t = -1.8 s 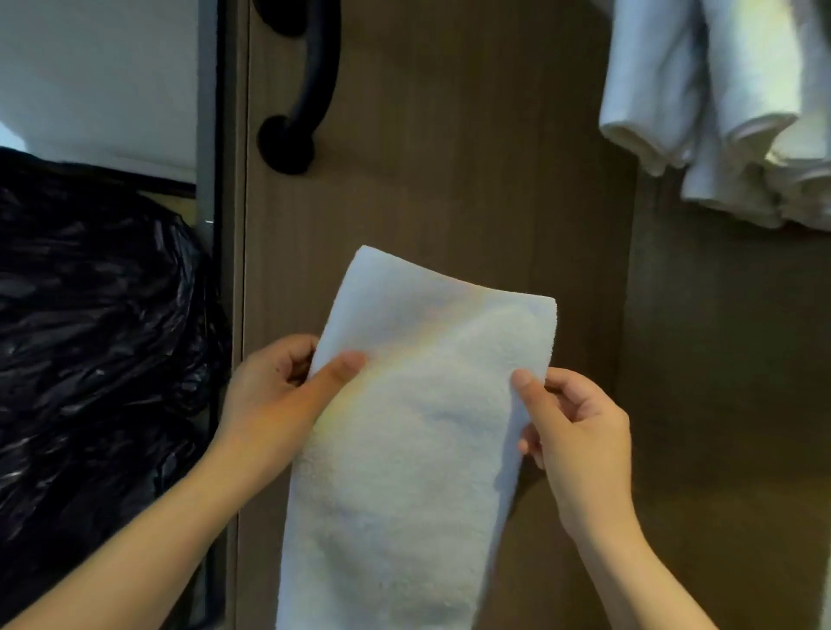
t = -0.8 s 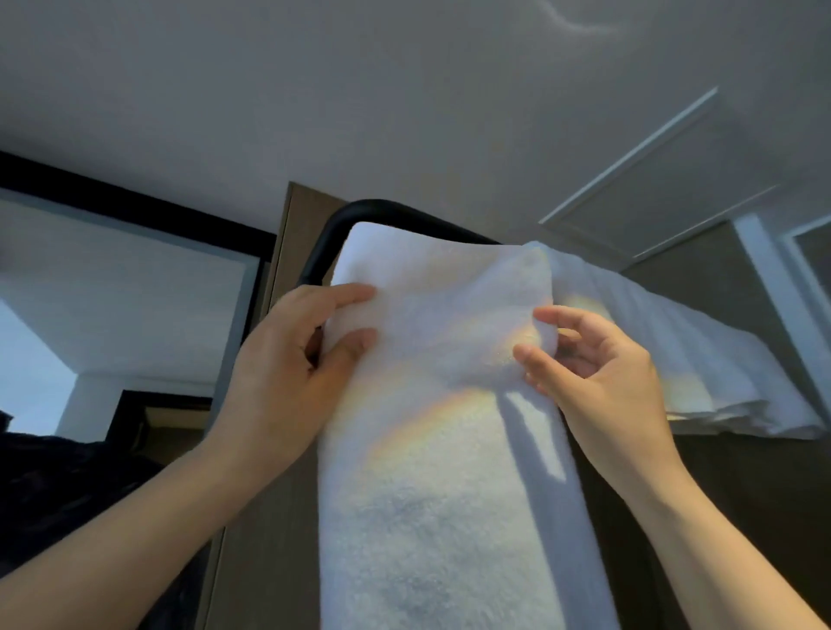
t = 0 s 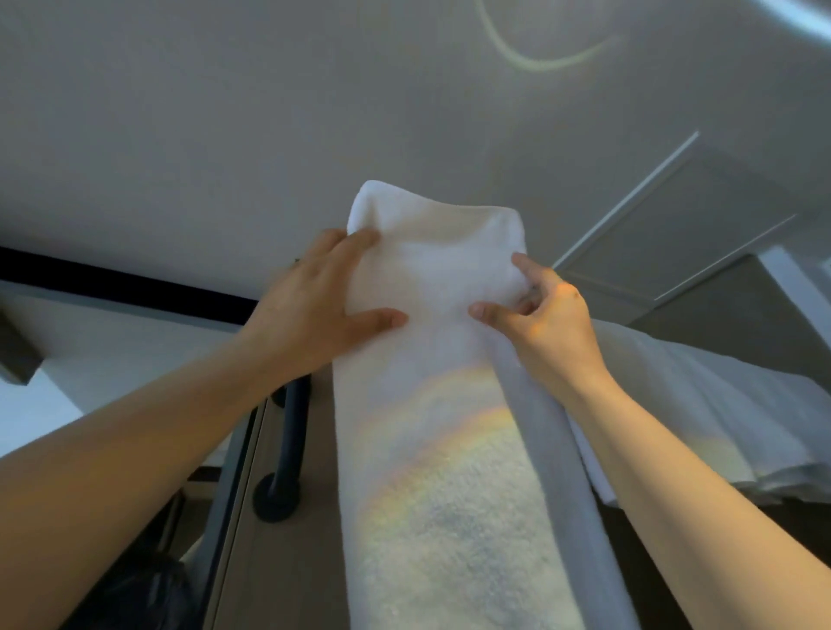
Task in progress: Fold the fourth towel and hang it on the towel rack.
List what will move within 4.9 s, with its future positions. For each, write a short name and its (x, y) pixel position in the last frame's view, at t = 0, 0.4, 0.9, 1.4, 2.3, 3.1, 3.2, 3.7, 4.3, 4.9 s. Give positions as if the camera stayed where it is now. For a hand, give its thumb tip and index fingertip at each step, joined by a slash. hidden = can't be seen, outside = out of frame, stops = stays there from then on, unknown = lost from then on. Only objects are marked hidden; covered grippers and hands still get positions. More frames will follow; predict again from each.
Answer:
white terry hand towel: (454, 429) (432, 438) (436, 445) (412, 440) (425, 452) (439, 398) (436, 398) (428, 404) (430, 352) (427, 368)
left hand: (403, 311)/(375, 230) (396, 300)/(358, 267) (375, 313)/(326, 300) (361, 303)/(350, 320) (354, 296)/(345, 307) (368, 253)/(331, 241) (384, 279)/(319, 243) (363, 325)/(332, 354) (365, 252)/(344, 280) (381, 371)/(363, 396)
right hand: (472, 301)/(516, 249) (461, 304)/(476, 290) (433, 291)/(463, 317) (443, 280)/(464, 312) (505, 349)/(505, 387) (490, 289)/(481, 300) (483, 283)/(480, 313) (497, 346)/(518, 325) (502, 285)/(530, 324) (505, 337)/(512, 358)

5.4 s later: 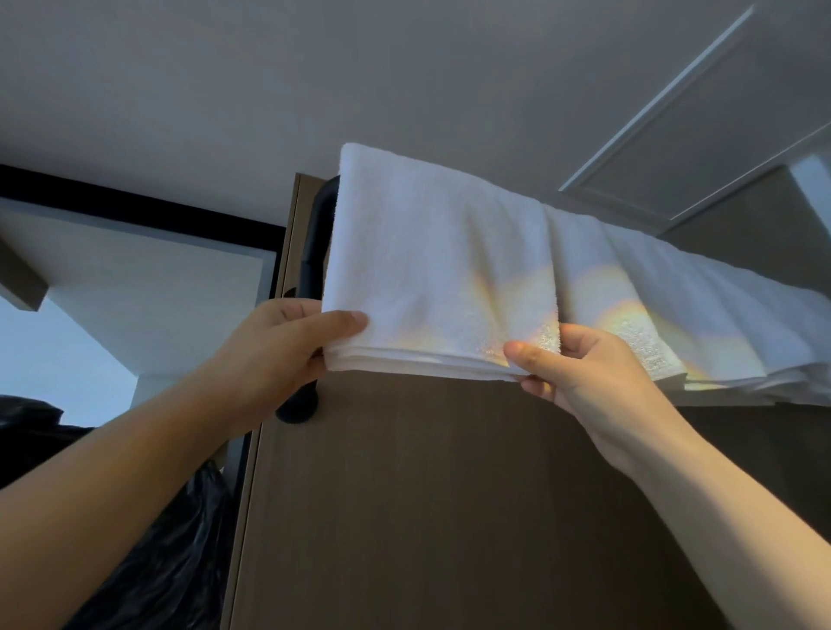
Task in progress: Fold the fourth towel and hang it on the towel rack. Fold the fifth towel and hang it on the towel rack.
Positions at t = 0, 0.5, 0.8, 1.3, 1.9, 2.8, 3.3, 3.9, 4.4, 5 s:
white terry hand towel: (441, 266) (437, 272) (432, 269) (430, 272) (430, 270) (425, 277) (421, 302) hidden hidden hidden
left hand: (362, 322)/(375, 342) (361, 340)/(381, 346) (353, 345)/(359, 331) (351, 354)/(347, 319) (371, 353)/(363, 341) (362, 358)/(350, 333) (304, 565)/(322, 514) outside outside unknown
right hand: (505, 345)/(505, 340) (506, 350)/(493, 337) (497, 353)/(486, 342) (518, 359)/(514, 348) (537, 351)/(545, 353) (531, 356)/(534, 347) (457, 562)/(473, 532) outside outside unknown

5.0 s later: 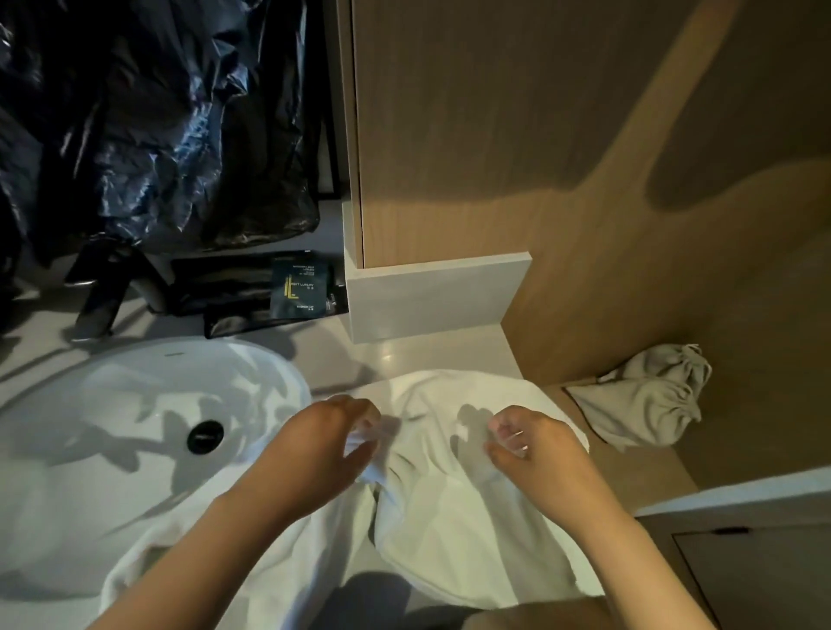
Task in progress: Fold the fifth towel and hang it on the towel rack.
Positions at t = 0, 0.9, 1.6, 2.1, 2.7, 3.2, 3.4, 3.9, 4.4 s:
large smooth white towel: (403, 500) (403, 500) (447, 489) (490, 486) (533, 442) (550, 387) (525, 410) (508, 424) (523, 425)
left hand: (376, 437)/(385, 422) (453, 565)/(439, 496) (499, 458)/(494, 431) (497, 392)/(491, 397) (469, 252)/(465, 274) (526, 200)/(519, 225) (516, 246)/(513, 269) (478, 317)/(475, 319) (462, 347)/(453, 321)
right hand: (486, 444)/(490, 436) (542, 561)/(549, 506) (620, 417)/(606, 414) (664, 339)/(643, 349) (729, 216)/(701, 236) (660, 212)/(654, 220) (577, 284)/(575, 232) (619, 256)/(613, 276) (655, 248)/(647, 267)

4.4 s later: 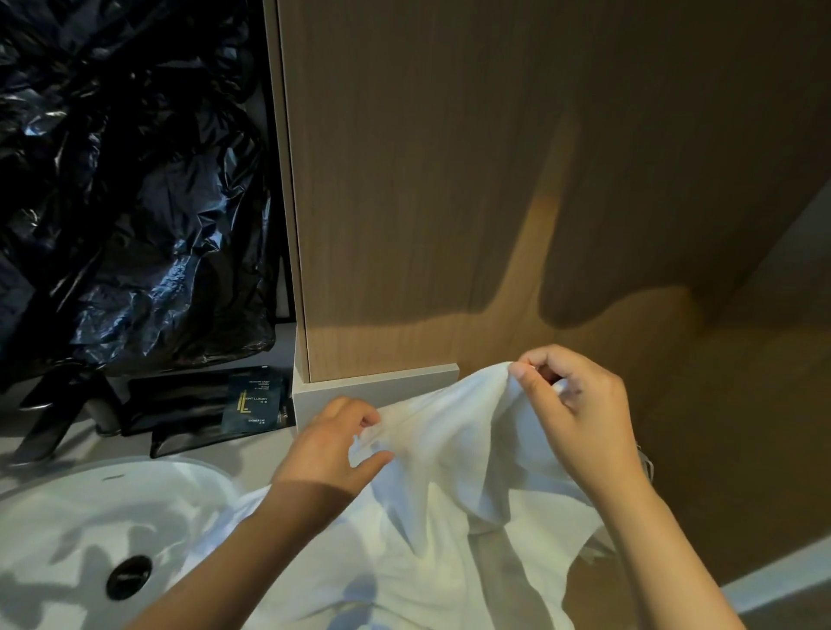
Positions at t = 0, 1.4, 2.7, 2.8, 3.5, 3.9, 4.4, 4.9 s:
large smooth white towel: (422, 520) (397, 528) (429, 506) (432, 507) (414, 521) (408, 524) (387, 533) (374, 526)
left hand: (388, 453)/(379, 429) (394, 347)/(396, 372) (422, 374)/(429, 394) (411, 373)/(417, 392) (392, 397)/(409, 402) (381, 416)/(398, 409) (394, 418)/(375, 409) (360, 431)/(341, 442)
right hand: (515, 365)/(510, 380) (421, 501)/(417, 398) (484, 370)/(544, 317) (478, 373)/(523, 326) (458, 449)/(448, 401) (455, 420)/(457, 426) (411, 434)/(401, 426) (472, 393)/(467, 388)

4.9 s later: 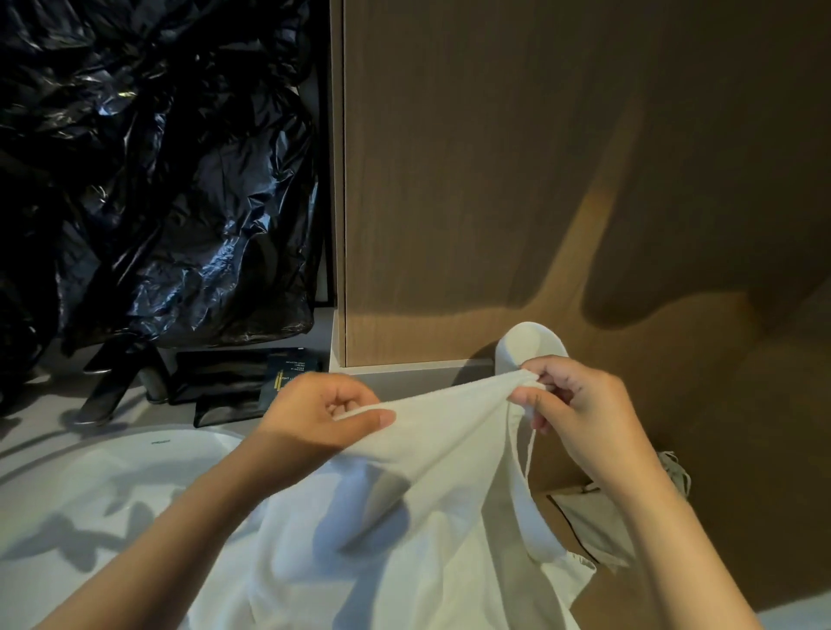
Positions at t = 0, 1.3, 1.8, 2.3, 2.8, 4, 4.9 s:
large smooth white towel: (409, 513) (423, 519) (447, 486) (424, 511) (422, 519) (446, 500) (446, 505)
left hand: (400, 418)/(380, 427) (444, 395)/(443, 399) (408, 351)/(396, 368) (457, 365)/(452, 377) (452, 387)/(461, 385) (429, 377)/(442, 387) (432, 386)/(428, 412)
right hand: (514, 389)/(509, 384) (472, 390)/(470, 396) (553, 351)/(560, 336) (453, 403)/(438, 363) (464, 390)/(457, 389) (471, 395)/(473, 392) (454, 391)/(459, 393)

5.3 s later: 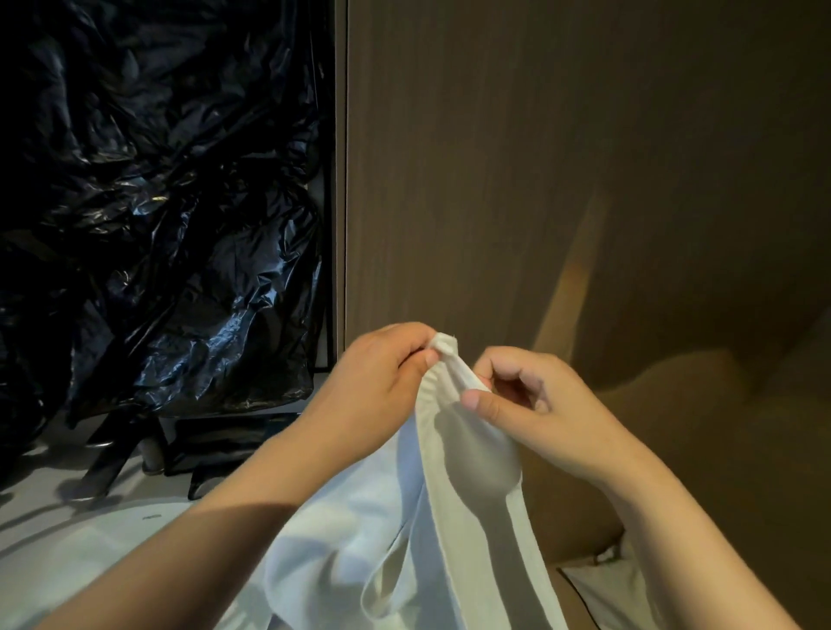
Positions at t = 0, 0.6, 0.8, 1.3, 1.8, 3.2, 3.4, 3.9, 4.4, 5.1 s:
large smooth white towel: (422, 513) (423, 491) (426, 488) (420, 469) (412, 491) (437, 384) (424, 397) (422, 397) (414, 406) (424, 492)
left hand: (432, 347)/(433, 364) (405, 320)/(401, 352) (406, 317)/(408, 346) (363, 292)/(383, 297) (328, 322)/(340, 321) (258, 195)/(281, 206) (264, 225)/(286, 231) (279, 229)/(298, 240) (326, 245)/(347, 248) (435, 391)/(421, 374)
right hand: (457, 390)/(470, 409) (486, 388)/(486, 412) (497, 382)/(502, 421) (506, 402)/(548, 435) (528, 448)/(566, 477) (633, 260)/(643, 252) (616, 286)/(615, 282) (599, 300)/(602, 305) (572, 341)/(588, 334) (463, 400)/(446, 406)

